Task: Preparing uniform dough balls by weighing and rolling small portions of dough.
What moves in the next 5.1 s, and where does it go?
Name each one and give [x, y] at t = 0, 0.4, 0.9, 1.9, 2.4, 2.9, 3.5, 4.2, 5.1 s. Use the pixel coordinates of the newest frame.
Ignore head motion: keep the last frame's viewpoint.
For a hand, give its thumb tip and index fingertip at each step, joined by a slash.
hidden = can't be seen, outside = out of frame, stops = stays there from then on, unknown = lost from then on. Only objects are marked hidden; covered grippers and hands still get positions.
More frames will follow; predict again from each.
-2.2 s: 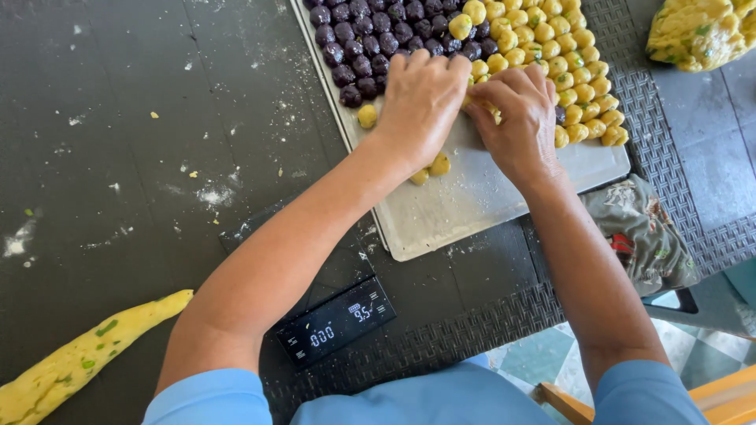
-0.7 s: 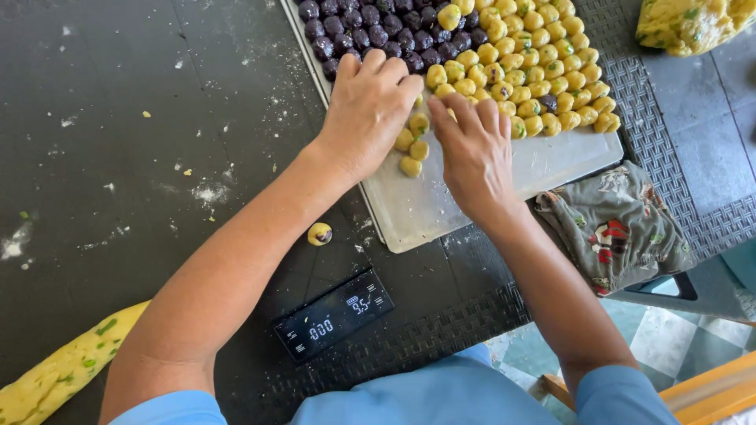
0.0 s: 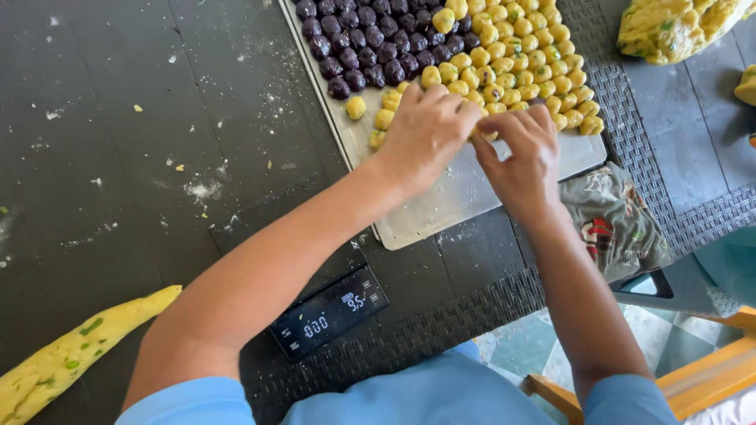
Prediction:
left hand: [456, 129]/[462, 121] [432, 116]/[443, 107] [364, 86]/[383, 85] [454, 132]/[462, 132] [414, 113]/[438, 113] [314, 153]/[326, 152] [396, 97]/[389, 88] [329, 137]/[344, 127] outside
right hand: [477, 129]/[482, 127] [468, 126]/[474, 119] [445, 124]/[439, 116] [474, 143]/[474, 134] [468, 129]/[473, 112] [438, 124]/[444, 124] [410, 96]/[416, 92] [412, 102]/[411, 98] [378, 323]/[382, 267]

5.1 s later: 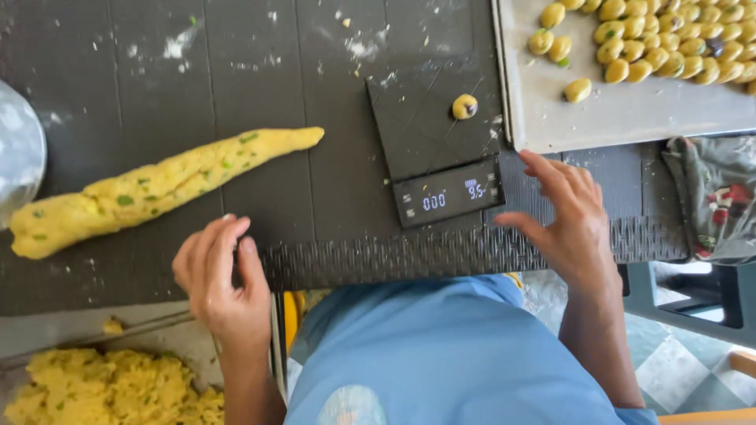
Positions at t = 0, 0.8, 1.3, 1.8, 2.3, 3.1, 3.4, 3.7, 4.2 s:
yellow dough ball with purple spot: [464, 107] [464, 107] outside hidden hidden hidden hidden hidden hidden
yellow dough ball: [552, 15] [552, 15] [552, 15] [552, 15] outside stops
left hand: [239, 238]/[247, 225] [269, 227]/[278, 216] [269, 222]/[279, 213] [264, 219]/[275, 211] [262, 219]/[273, 211] [259, 220]/[268, 212] [267, 217]/[275, 213] [266, 218]/[276, 211] [281, 232]/[288, 219]
right hand: [498, 215]/[524, 157] [434, 109]/[454, 56] outside outside outside [530, 18]/outside [632, 108]/[642, 96] [602, 131]/[615, 121] [436, 94]/[444, 91]

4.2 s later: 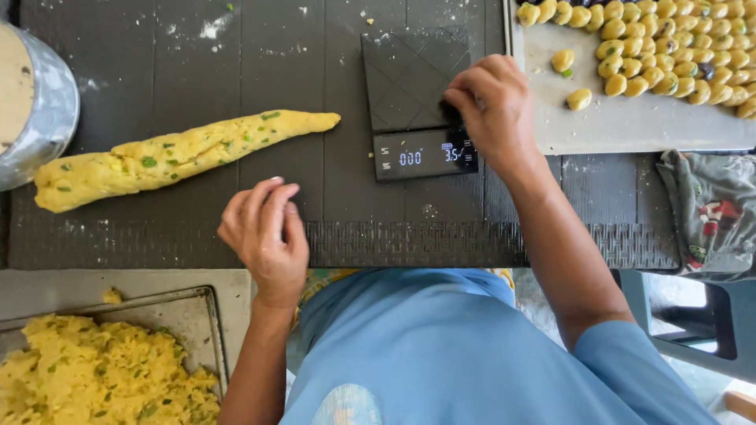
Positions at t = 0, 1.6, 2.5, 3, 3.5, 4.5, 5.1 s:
small white dough piece: [454, 106] [456, 182] [542, 165] [550, 165] [538, 204] [475, 198] [475, 198]
left hand: [293, 203]/[301, 190] [320, 110]/[337, 90] [323, 103]/[336, 85] [319, 109]/[333, 88] [323, 114]/[334, 92] stops
right hand: [447, 91]/[455, 89] [502, 227]/[495, 219] [549, 166]/[555, 156] [572, 172]/[551, 159] [536, 198]/[529, 199] [498, 139]/[474, 91] [491, 138]/[468, 94]

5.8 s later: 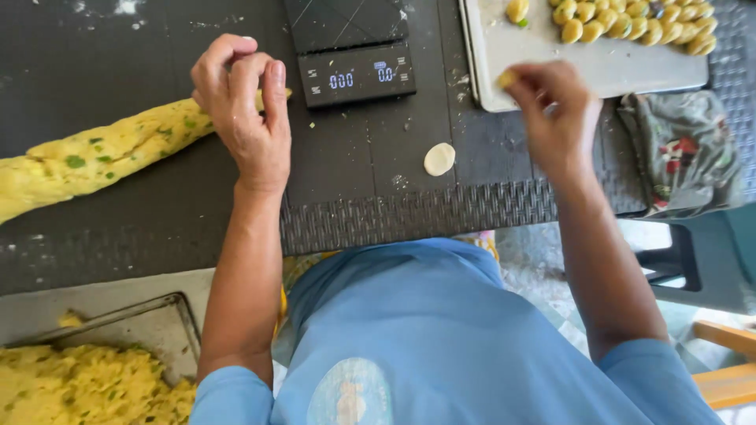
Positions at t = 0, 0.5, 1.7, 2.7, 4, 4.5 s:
small white dough piece: [439, 159] [441, 160] [439, 157] [427, 164] hidden [426, 171]
yellow dough ball: [508, 80] [447, 158] [445, 153] hidden hidden hidden
left hand: [273, 67]/[278, 75] [445, 164]/[445, 151] [452, 166]/[441, 164] [430, 161]/[438, 106] [337, 164]/[349, 145] [334, 164]/[337, 140]
right hand: [507, 87]/[511, 78] [454, 147]/[449, 138] [439, 183]/[455, 152] [426, 173]/[435, 157] [370, 155]/[369, 76] [391, 124]/[394, 52]

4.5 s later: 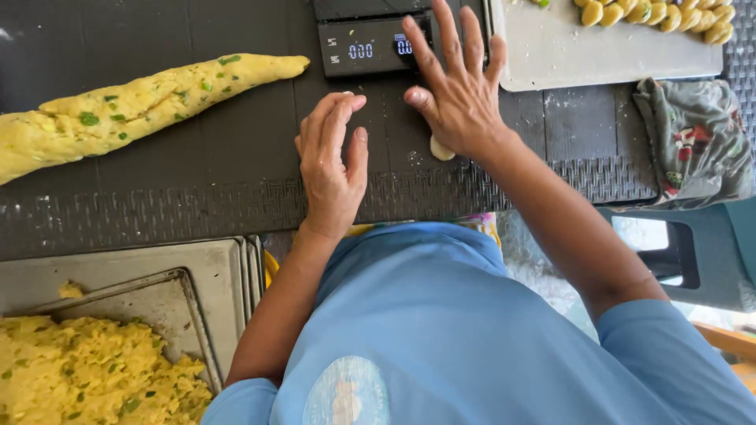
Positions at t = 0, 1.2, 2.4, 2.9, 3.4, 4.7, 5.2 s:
small white dough piece: [442, 146] hidden [615, 63] [618, 68] [665, 48] hidden [688, 54]
left hand: [354, 129]/[360, 103] [374, 126]/[379, 109] [370, 123]/[378, 119] [372, 121]/[379, 114] [373, 125]/[379, 121] outside [346, 126]/[320, 77]
right hand: [412, 92]/[418, 19] outside [613, 60]/[629, 54] [677, 47]/[673, 45] [678, 48]/[699, 36] unknown

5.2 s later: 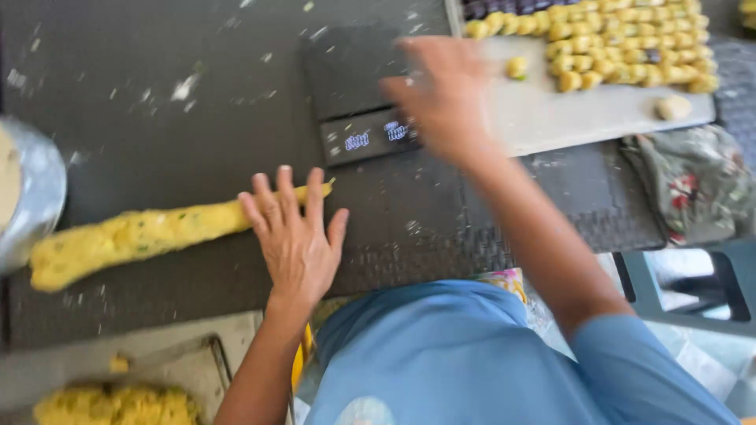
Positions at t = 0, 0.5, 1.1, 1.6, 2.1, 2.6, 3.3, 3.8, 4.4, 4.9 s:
long yellow herb dough log: [165, 230] [166, 217] [166, 222] [144, 232] [134, 241] [135, 239] [146, 220] [146, 220] [146, 220] [138, 220]
black digital scale: [364, 94] [368, 118] [384, 130] stops
yellow dough piece with green fleck: hidden hidden hidden [316, 180] [354, 127] [366, 95] [366, 95] [366, 95] [298, 155] [249, 198]
small yellow herb dough ball: hidden hidden hidden hidden hidden [297, 180] [293, 173] [289, 163] [285, 152] [396, 102]
left hand: [341, 211]/[316, 173] [329, 191]/[307, 156] [354, 197]/[329, 151] [310, 187]/[302, 185] [278, 189]/[285, 191] [278, 186]/[278, 189] [272, 142]/[289, 102] [311, 139]/[384, 125] [252, 120]/[272, 100] [232, 167]/[234, 150]
right hand: [408, 79]/[415, 53] [311, 115]/[321, 52] [466, 104]/[476, 123] [317, 184]/[319, 177] [349, 121]/[360, 116] [290, 180]/[306, 183] [302, 186]/[284, 126] [286, 320]/[193, 212] [308, 123]/[297, 80] [275, 173]/[298, 181]

